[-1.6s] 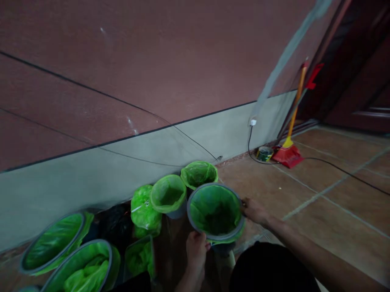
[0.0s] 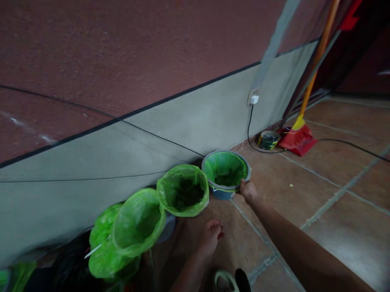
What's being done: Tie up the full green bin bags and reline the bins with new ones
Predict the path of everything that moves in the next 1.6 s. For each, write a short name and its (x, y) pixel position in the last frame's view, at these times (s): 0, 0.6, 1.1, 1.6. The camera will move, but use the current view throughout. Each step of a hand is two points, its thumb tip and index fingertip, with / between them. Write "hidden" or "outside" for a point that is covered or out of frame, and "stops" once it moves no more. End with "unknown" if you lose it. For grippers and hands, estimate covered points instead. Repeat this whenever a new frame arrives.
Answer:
blue bin with green liner and grey rim: (225, 174) (233, 178) stops
left hand: (222, 226)/(221, 226) outside unknown
right hand: (242, 178)/(238, 184) (215, 239)/(215, 238) outside outside

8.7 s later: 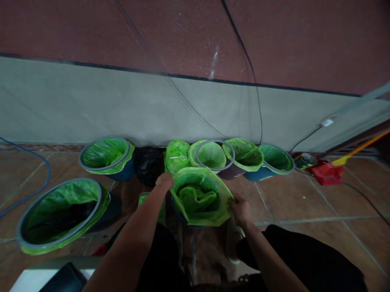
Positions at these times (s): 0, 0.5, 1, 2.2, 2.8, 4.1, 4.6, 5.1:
full green bag with white drawstring: (199, 197) (200, 199) (197, 198) (192, 203) (195, 203) (195, 203) (194, 203) (192, 204)

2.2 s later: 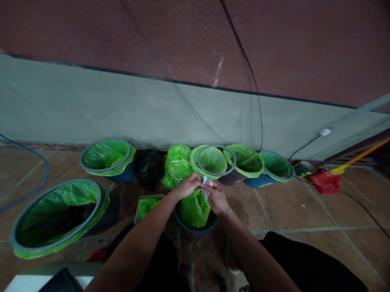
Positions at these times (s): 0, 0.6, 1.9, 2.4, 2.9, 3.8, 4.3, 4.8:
left hand: (202, 184)/(203, 185) (201, 198)/(200, 200) (210, 198)/(213, 194) (208, 188)/(207, 193) (209, 191)/(208, 198) (204, 197)/(211, 196) (207, 191)/(207, 193) (206, 194)/(207, 197)
right hand: (202, 184)/(206, 186) (220, 183)/(225, 184) unknown

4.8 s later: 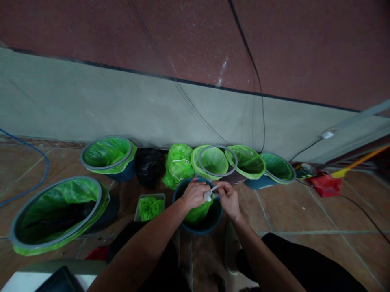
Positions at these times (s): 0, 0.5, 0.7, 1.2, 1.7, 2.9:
left hand: (208, 195)/(208, 197) (201, 189)/(199, 194) (210, 187)/(206, 193) (215, 193)/(210, 197) (209, 189)/(208, 192) (205, 192)/(206, 193)
right hand: (218, 186)/(216, 187) (220, 197)/(218, 198) (219, 193)/(216, 193) (213, 187)/(209, 179) (213, 195)/(213, 201) unknown

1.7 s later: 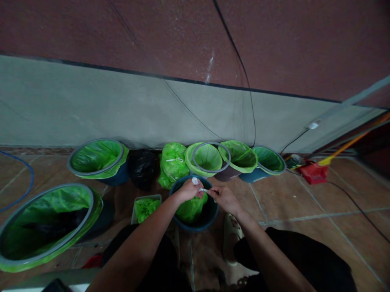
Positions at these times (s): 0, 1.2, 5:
full green bag with white drawstring: (191, 208) (192, 208) (152, 171)
left hand: (204, 186)/(203, 189) (201, 189)/(201, 191) (152, 192)/(148, 187)

